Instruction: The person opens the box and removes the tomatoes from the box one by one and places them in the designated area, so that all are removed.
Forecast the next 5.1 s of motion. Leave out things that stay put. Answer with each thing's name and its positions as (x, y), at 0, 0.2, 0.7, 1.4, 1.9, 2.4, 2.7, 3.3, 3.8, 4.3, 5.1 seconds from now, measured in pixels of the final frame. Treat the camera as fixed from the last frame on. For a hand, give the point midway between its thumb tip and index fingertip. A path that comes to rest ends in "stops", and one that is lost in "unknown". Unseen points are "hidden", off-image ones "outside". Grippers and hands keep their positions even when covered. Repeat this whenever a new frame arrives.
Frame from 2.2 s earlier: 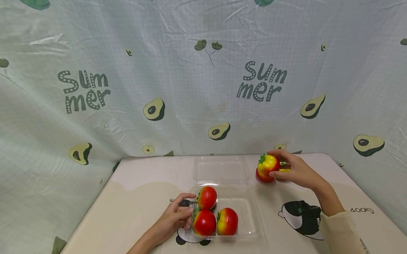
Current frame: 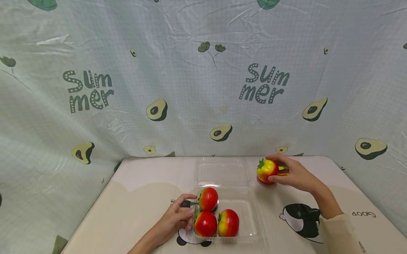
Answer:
red and yellow toy tomato: (268, 170) (267, 172) (266, 173) (271, 169) (283, 164) (301, 160) (309, 162) (311, 168) (308, 172) stops
right hand: (264, 168) (264, 169) (263, 171) (268, 167) (281, 162) (298, 158) (305, 160) (309, 167) (307, 171) stops

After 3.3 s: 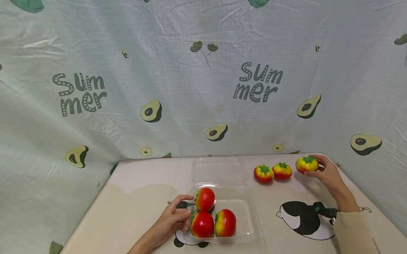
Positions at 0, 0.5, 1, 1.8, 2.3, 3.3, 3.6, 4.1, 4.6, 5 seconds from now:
red and yellow toy tomato: (307, 165) (304, 169) (303, 171) stops

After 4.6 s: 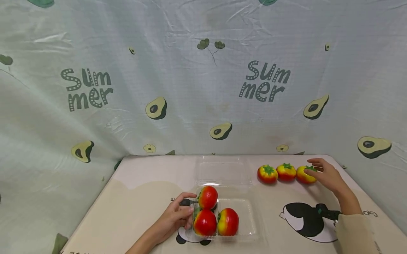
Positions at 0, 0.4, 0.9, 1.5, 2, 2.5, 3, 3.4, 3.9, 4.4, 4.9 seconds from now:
right hand: (304, 165) (303, 164) (299, 161) (293, 160) (288, 161) (285, 163) (284, 164) (283, 165) (278, 169) stops

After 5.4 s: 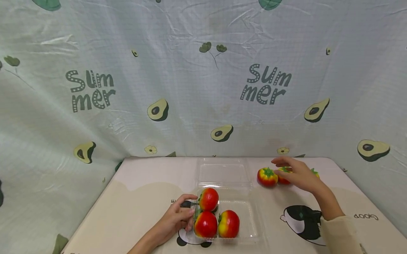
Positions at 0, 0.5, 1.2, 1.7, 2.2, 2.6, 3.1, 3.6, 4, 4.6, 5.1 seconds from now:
red and yellow toy tomato: (229, 224) (229, 224) (229, 224) (229, 224) (229, 224) (228, 225) (230, 225) (230, 218) (233, 210) (244, 203) (260, 195)
right hand: (270, 167) (260, 170) (240, 182) (225, 197) (219, 213) (218, 221) (220, 224) (221, 217) (224, 209) (236, 201) (255, 192)

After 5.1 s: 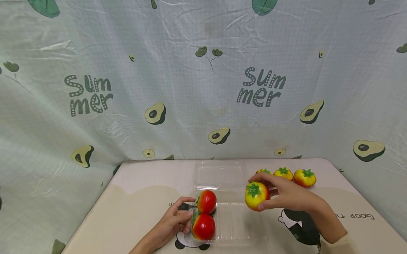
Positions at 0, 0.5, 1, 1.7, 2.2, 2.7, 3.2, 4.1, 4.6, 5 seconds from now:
red and yellow toy tomato: (257, 196) (269, 188) (276, 189) (276, 192) (275, 193) (274, 194) (273, 195) (271, 192) stops
right hand: (251, 194) (264, 185) (273, 185) (271, 191) (272, 191) (272, 193) (271, 195) (269, 192) stops

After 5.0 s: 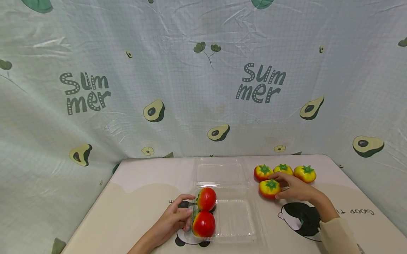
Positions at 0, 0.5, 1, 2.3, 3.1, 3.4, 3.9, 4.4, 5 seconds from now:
right hand: (268, 189) (270, 187) (271, 185) (267, 185) (260, 183) (254, 184) (232, 186) (207, 189) (200, 196)

